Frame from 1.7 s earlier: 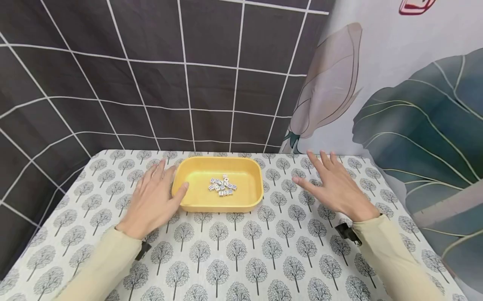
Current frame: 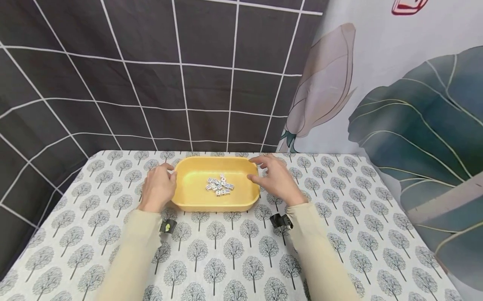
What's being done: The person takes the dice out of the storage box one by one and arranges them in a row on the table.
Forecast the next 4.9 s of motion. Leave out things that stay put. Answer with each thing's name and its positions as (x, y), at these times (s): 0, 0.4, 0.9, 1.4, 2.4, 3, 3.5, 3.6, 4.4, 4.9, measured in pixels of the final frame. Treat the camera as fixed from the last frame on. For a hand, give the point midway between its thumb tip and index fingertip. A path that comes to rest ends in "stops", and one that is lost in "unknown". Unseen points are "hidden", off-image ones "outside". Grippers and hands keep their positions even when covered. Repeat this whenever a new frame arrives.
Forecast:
small white die: (231, 187) (231, 187) (231, 187) (231, 187) (231, 187) (235, 183) (246, 177) (248, 175) (268, 176) (267, 182)
right hand: (252, 169) (244, 172) (234, 177) (237, 186) (237, 188) (238, 185) (249, 178) (251, 176) (273, 179) (271, 184)

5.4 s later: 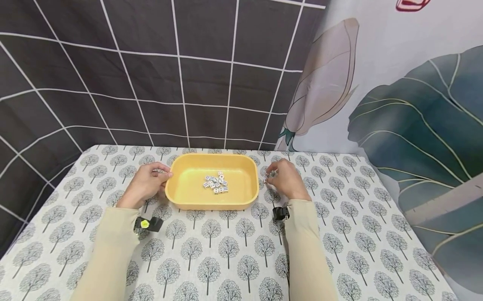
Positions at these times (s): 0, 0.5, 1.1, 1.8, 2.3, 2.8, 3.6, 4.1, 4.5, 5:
small white die: (226, 189) (226, 189) (226, 189) (226, 189) (226, 189) (229, 187) (236, 177) (248, 170) (259, 168) (267, 169)
right hand: (270, 178) (259, 170) (240, 175) (232, 192) (230, 193) (233, 192) (239, 178) (252, 173) (262, 170) (271, 171)

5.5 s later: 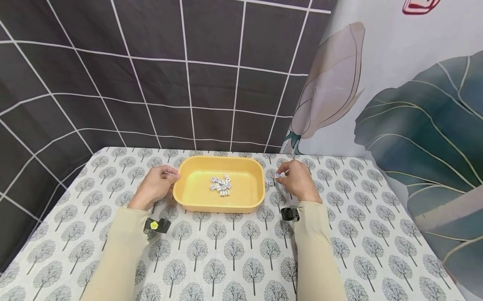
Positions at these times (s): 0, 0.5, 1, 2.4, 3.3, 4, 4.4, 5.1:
right hand: (280, 177) (281, 183) (280, 185) (262, 170) (240, 179) (234, 185) (233, 189) (235, 189)

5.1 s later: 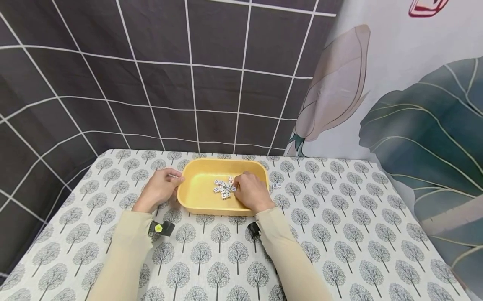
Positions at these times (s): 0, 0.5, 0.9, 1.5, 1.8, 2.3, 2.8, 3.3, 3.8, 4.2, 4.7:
small white die: (233, 189) (235, 187) (238, 183) (243, 179) (252, 176) (264, 172) (277, 171) (282, 174) (286, 180) (285, 184) (283, 185)
right hand: (238, 192) (239, 189) (240, 187) (247, 182) (255, 179) (268, 175) (280, 174) (286, 178) (289, 184) stops

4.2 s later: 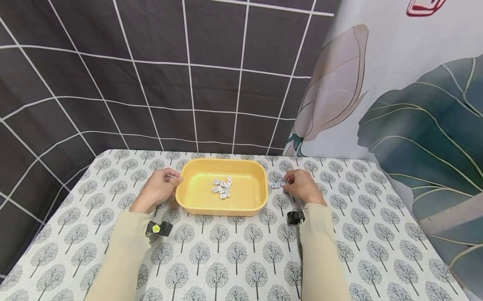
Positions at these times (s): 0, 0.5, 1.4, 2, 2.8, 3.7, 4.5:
right hand: (287, 186) (287, 187) (275, 173) (258, 176) (239, 187) (233, 194) (231, 197)

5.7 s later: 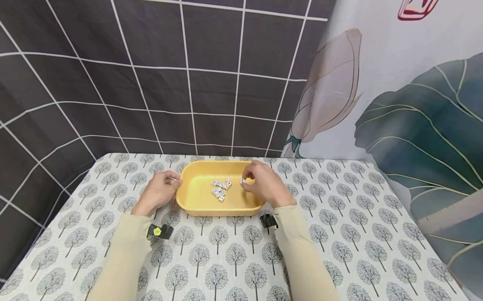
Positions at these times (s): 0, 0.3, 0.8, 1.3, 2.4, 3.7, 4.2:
small white die: (243, 181) (248, 178) (258, 174) (270, 172) (286, 180) (285, 185) (285, 185)
right hand: (245, 184) (251, 181) (262, 178) (274, 176) (289, 183) (289, 186) (288, 176)

